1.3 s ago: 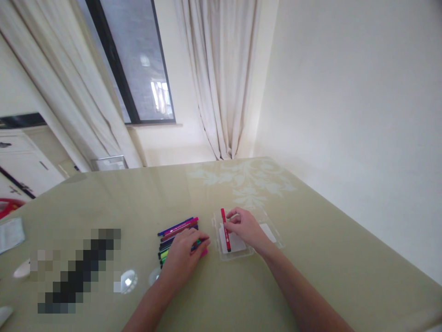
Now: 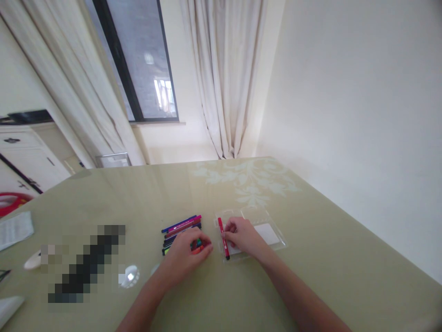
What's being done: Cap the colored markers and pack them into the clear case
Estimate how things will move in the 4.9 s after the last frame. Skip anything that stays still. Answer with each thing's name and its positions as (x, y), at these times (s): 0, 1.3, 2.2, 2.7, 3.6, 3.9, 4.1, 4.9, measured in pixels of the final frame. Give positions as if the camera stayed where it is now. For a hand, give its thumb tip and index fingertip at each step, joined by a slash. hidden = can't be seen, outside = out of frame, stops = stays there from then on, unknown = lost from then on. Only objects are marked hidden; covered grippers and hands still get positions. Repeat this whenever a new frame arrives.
orange marker: (193, 253) (196, 252) (209, 280) (214, 247) (232, 233) stops
left hand: (212, 244)/(210, 247) (209, 248)/(204, 251) (220, 249)/(223, 247) (209, 227)/(206, 226) (204, 233)/(204, 235) (204, 234)/(205, 235) (202, 235)/(202, 236) (204, 231)/(203, 234)
right hand: (223, 235)/(225, 235) (225, 230)/(228, 229) (225, 232)/(227, 231) (212, 240)/(216, 241) (230, 229)/(230, 226) (230, 229)/(230, 226) (229, 229)/(230, 228) (228, 222)/(229, 226)

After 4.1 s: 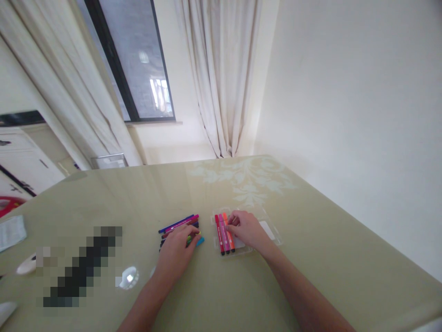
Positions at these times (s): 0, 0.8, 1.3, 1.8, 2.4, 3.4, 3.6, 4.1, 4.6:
light blue marker: (192, 246) (191, 251) (206, 247) (234, 222) (234, 232) stops
bright green marker: (184, 247) (184, 247) (184, 247) (184, 247) (190, 246) (219, 235) (239, 225) (239, 232) (238, 233)
left hand: (200, 234)/(200, 236) (202, 230)/(200, 233) (201, 224)/(201, 224) (197, 227)/(196, 229) (201, 239)/(202, 240) (199, 222)/(198, 222) (195, 227)/(194, 229) (194, 233)/(196, 235) (200, 234)/(200, 236)
right hand: (227, 228)/(228, 227) (225, 221)/(227, 225) (207, 232)/(209, 243) (230, 216)/(230, 220) (231, 225)/(233, 226) (215, 234)/(213, 233) (234, 220)/(234, 225) (236, 224)/(240, 234) (235, 225)/(240, 229)

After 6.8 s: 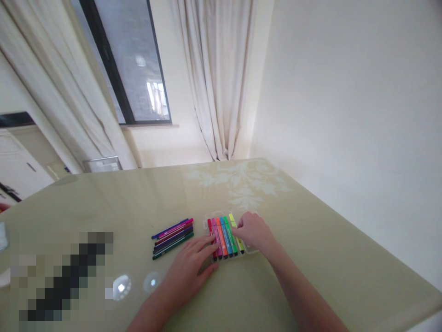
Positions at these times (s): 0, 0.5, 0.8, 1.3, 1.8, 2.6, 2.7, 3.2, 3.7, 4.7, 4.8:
neon yellow marker: (236, 233) (235, 235) (232, 235) (226, 234) stops
dark green marker: (174, 246) (174, 246) (174, 246) (177, 245) (183, 242) (204, 246) (204, 249) (237, 219) (233, 232) stops
black marker: (173, 242) (173, 242) (173, 242) (173, 242) (173, 242) (173, 242) (173, 242) (174, 241) (174, 241) (204, 241) (207, 240)
clear plastic marker case: (238, 234) (238, 234) (235, 235) (231, 234) stops
left hand: (214, 264)/(222, 246) (214, 264)/(222, 245) (211, 263)/(219, 244) (183, 239)/(184, 240) (187, 224)/(186, 225) (203, 231)/(197, 235) (205, 231)/(195, 237) (193, 234)/(192, 239) (181, 237)/(181, 240) (203, 232)/(198, 238) (198, 228)/(196, 233)
right hand: (235, 229)/(241, 236) (234, 230)/(240, 231) (231, 229)/(237, 235) (229, 228)/(232, 233) (222, 220)/(225, 228) (203, 242)/(201, 242) (202, 247)/(200, 244) (233, 214)/(233, 217) (231, 227)/(233, 233) (202, 247)/(201, 243) (205, 242)/(203, 241)

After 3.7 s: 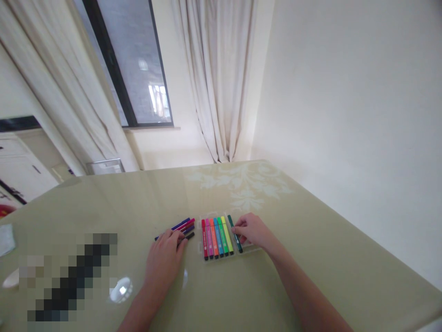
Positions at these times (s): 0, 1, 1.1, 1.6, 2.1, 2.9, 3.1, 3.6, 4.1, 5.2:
black marker: (178, 243) (207, 243) (210, 241) (236, 225) (242, 233) stops
dark purple marker: (177, 240) (177, 240) (177, 240) (177, 240) (179, 238) (181, 240) (181, 240) (190, 236) (203, 244) (251, 221)
left hand: (184, 239)/(184, 242) (206, 233)/(201, 240) (201, 230)/(199, 235) (179, 230)/(180, 233) (182, 234)/(182, 237) (182, 237)/(183, 237) (182, 238)/(184, 238) (194, 230)/(195, 230) (211, 242)/(207, 238) (196, 237)/(199, 236)
right hand: (233, 229)/(235, 235) (205, 249)/(204, 245) (208, 244)/(206, 243) (233, 219)/(227, 223) (241, 228)/(243, 235) (236, 225)/(241, 235) (236, 225)/(240, 233) (227, 220)/(230, 227) (207, 235)/(208, 238) (240, 213)/(240, 219)

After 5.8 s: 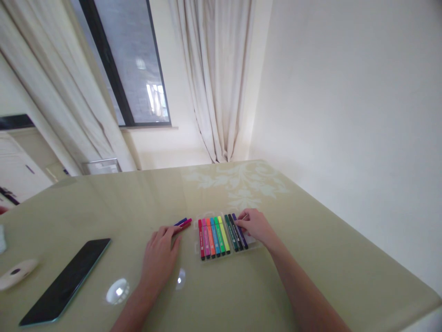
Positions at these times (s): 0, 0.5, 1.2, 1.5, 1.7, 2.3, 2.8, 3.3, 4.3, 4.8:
dark purple marker: (240, 231) (240, 231) (230, 231) stops
brown marker: (174, 234) (174, 240) (188, 240) (204, 241) (206, 243) (243, 226) (240, 232) (236, 231) stops
magenta marker: (174, 231) (174, 231) (174, 231) (174, 231) (174, 231) (174, 231) (174, 231) (171, 232) (202, 236) (240, 223)
clear plastic marker case: (228, 234) (228, 234) (228, 234) (228, 234) (228, 234) (227, 234) (224, 235) (220, 235) stops
left hand: (178, 235)/(180, 229) (177, 236)/(179, 234) (189, 227)/(191, 224) (200, 233)/(200, 233) (203, 235)/(203, 229) (207, 252)/(211, 244) (198, 247)/(206, 244) (175, 231)/(175, 230) (201, 234)/(205, 246) (171, 230)/(172, 224)
right hand: (236, 223)/(238, 222) (237, 223)/(240, 226) (236, 225)/(240, 226) (206, 239)/(207, 237) (204, 246)/(204, 242) (240, 220)/(241, 226) (238, 225)/(244, 234) (234, 225)/(239, 231) (201, 233)/(203, 236) (238, 217)/(238, 222)

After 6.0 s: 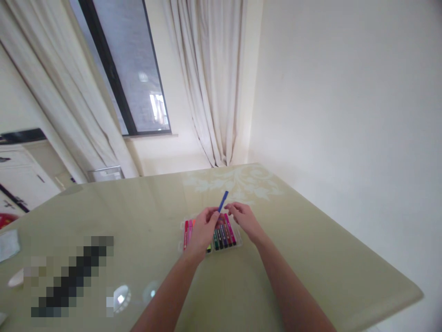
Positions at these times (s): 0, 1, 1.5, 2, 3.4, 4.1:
dark blue marker: (218, 212) (236, 229) (236, 228) (236, 228) hidden hidden
clear plastic marker case: (211, 234) (211, 235) (212, 235) (212, 234) (198, 226) (198, 227)
left hand: (222, 209)/(221, 210) (230, 236)/(228, 220) (192, 230)/(188, 227) (189, 231)/(187, 235) (196, 235)/(193, 223) (197, 235)/(195, 223)
right hand: (227, 205)/(226, 213) (231, 222)/(236, 222) (233, 217)/(238, 227) (236, 222)/(237, 228) (205, 230)/(198, 217) (201, 232)/(189, 223)

